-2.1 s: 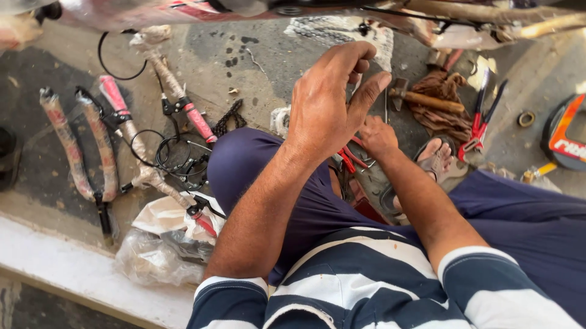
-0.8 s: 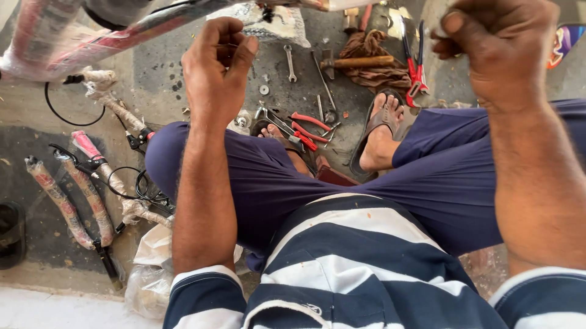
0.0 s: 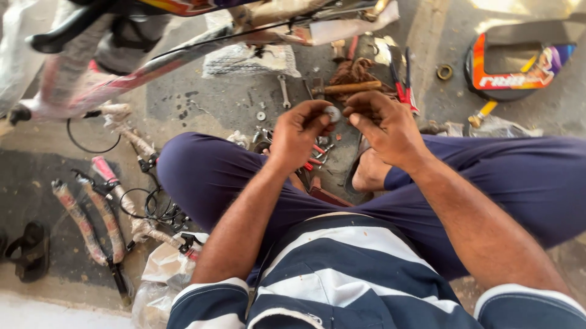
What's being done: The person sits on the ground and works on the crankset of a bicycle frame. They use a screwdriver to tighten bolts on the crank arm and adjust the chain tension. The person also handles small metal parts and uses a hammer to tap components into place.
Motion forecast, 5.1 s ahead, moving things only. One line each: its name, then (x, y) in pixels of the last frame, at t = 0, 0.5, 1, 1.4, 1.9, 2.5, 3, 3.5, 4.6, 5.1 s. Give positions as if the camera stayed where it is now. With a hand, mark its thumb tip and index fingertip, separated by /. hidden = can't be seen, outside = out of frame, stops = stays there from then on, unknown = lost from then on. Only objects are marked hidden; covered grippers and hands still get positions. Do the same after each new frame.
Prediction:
wooden-handled hammer: (348, 89) (348, 89) (348, 89) (348, 89) (348, 89) (348, 89) (349, 85) (339, 86) (332, 111) (370, 95)
silver metal washer: (331, 114) hidden hidden hidden hidden (336, 103) (333, 121) stops
small metal bolt: hidden hidden hidden hidden hidden (271, 79) (301, 86) hidden hidden hidden
left hand: (327, 117)/(330, 106) (299, 121)/(294, 99) (186, 181)/(186, 179) (230, 183)/(227, 177) (210, 189)/(209, 191) (280, 83)/(274, 74) (309, 90)/(302, 83) (294, 79)/(288, 70) (279, 78)/(278, 79) (280, 88)/(274, 89)
right hand: (354, 118)/(351, 102) (357, 119)/(358, 112) (361, 104)/(366, 97) (347, 106)/(349, 100) (359, 105)/(357, 99) (336, 102)/(337, 91) (349, 94)/(348, 86) (344, 102)/(350, 92) (328, 124)/(335, 113) (345, 99)/(337, 93)

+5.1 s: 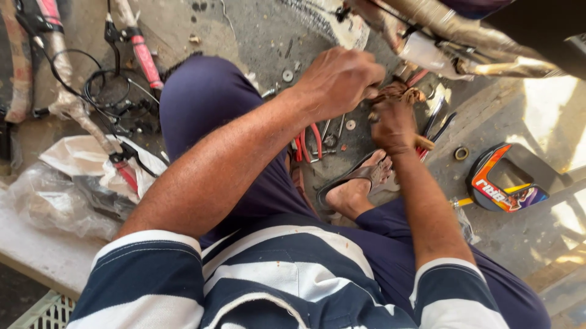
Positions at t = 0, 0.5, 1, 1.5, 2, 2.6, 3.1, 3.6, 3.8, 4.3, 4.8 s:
wooden-handled hammer: (403, 133) (430, 137) stops
silver metal washer: (351, 124) (368, 130) (391, 137) (425, 147) hidden hidden hidden hidden hidden hidden (392, 155)
small metal bolt: hidden hidden hidden hidden hidden hidden hidden (412, 160) (409, 161) (410, 158) (394, 158)
left hand: (375, 87)/(367, 82) (367, 80)/(372, 72) (393, 120)/(400, 108) (422, 151)/(433, 140) (401, 161)/(408, 153) (413, 170)/(420, 161) (410, 172)/(411, 161) (410, 164)/(412, 156) (407, 167)/(406, 159) (407, 166)/(405, 157) (389, 166)/(391, 155)
right hand: (380, 121)/(377, 111) (340, 120)/(341, 109) (365, 118)/(363, 113) (421, 141)/(420, 133) (404, 144)/(396, 142) (403, 146)/(394, 141) (410, 157)/(402, 153) (406, 155)/(399, 149) (403, 157)/(400, 149) (405, 146)/(391, 147) (389, 158)/(386, 150)

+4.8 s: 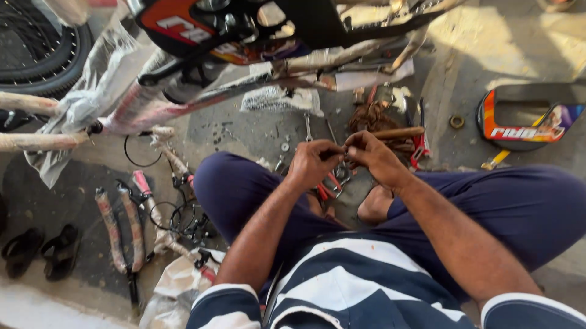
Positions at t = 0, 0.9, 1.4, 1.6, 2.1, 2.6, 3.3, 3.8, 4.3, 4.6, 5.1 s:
silver metal washer: (346, 149) (347, 152) (349, 162) (350, 157) (351, 153) (349, 152) hidden hidden hidden hidden hidden
wrapped bicycle frame with crankset and chain guard: (224, 46) (224, 46) (224, 46) (224, 46) (224, 46) (224, 46) (224, 46) (207, 26) (211, 32) (211, 29) (211, 25)
left hand: (341, 157)/(340, 150) (343, 157)/(342, 151) (343, 159)/(343, 152) (342, 157)/(341, 151) (343, 158)/(342, 152) (347, 160)/(344, 153) (356, 121)/(348, 109) (387, 20)/outside (375, 33)/outside (375, 30)/outside (374, 29)/(379, 9)
right hand: (350, 152)/(347, 149) (349, 147)/(344, 152) (350, 149)/(344, 153) (352, 151)/(345, 148) (352, 156)/(344, 141) (352, 150)/(349, 143) (363, 126)/(360, 112) (400, 25)/(405, 15) (394, 10)/(409, 5) (389, 10)/outside (392, 13)/outside

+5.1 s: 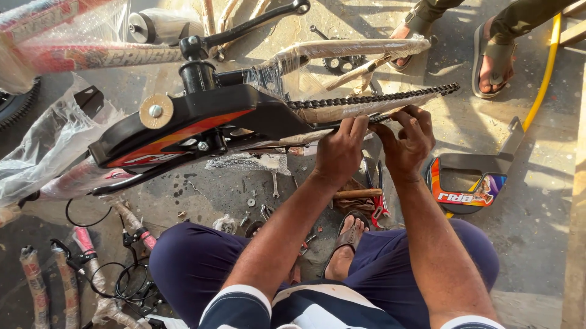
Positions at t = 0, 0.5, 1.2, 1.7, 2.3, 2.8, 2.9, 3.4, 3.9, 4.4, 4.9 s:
wrapped bicycle frame with crankset and chain guard: (209, 135) (208, 137) (208, 134) (205, 134) (205, 135) (210, 133) (208, 132) (203, 146) (197, 174) (186, 155) (186, 155)
left hand: (356, 132)/(362, 118) (359, 133)/(365, 112) (361, 127)/(369, 104) (357, 126)/(369, 101) (366, 125)/(372, 107) (362, 127)/(374, 101) (362, 131)/(374, 105) (371, 130)/(377, 112) (376, 145)/(379, 139) (263, 182)/(280, 181) (273, 185)/(279, 177)
right hand: (372, 124)/(390, 114) (375, 124)/(393, 111) (373, 123)/(377, 118) (373, 121)/(378, 123) (373, 122)/(374, 124) (375, 122)/(380, 123) (377, 121)/(382, 121) (381, 130)/(376, 129) (386, 134)/(384, 146) (278, 208)/(273, 196) (280, 239)/(280, 217)

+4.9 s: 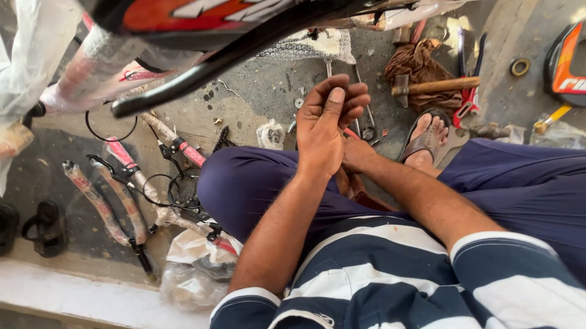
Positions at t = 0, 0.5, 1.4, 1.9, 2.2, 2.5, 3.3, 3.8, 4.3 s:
red-handled screwdriver: hidden (351, 137) (569, 29) (564, 33) (556, 30) (573, 37) (526, 43) (523, 48) (519, 43)
wrapped bicycle frame with crankset and chain guard: (201, 32) (201, 32) outside outside outside outside outside outside outside
left hand: (335, 91)/(343, 79) (340, 88)/(344, 76) outside outside outside outside outside outside outside
right hand: (326, 157)/(323, 132) (351, 151)/(337, 134) (559, 64)/(583, 31) (549, 60)/(575, 29) (540, 57)/(561, 28) (556, 52)/outside (516, 66)/(545, 37) (549, 39)/(523, 33) (537, 50)/(521, 35)

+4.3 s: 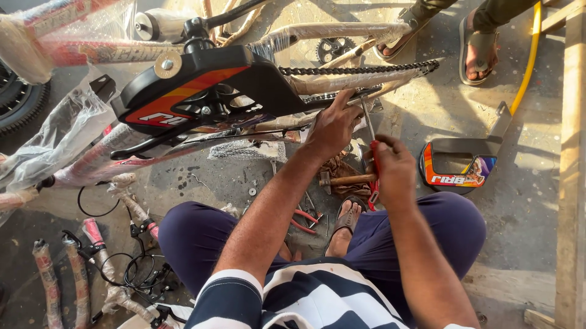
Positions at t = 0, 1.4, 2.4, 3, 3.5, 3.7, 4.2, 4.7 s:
left hand: (350, 117)/(360, 109) (361, 124)/(359, 120) (364, 125)/(361, 120) (363, 129)/(361, 125) (363, 131)/(364, 123) (365, 131)/(365, 126) (314, 127)/(317, 124) (349, 87)/(358, 84)

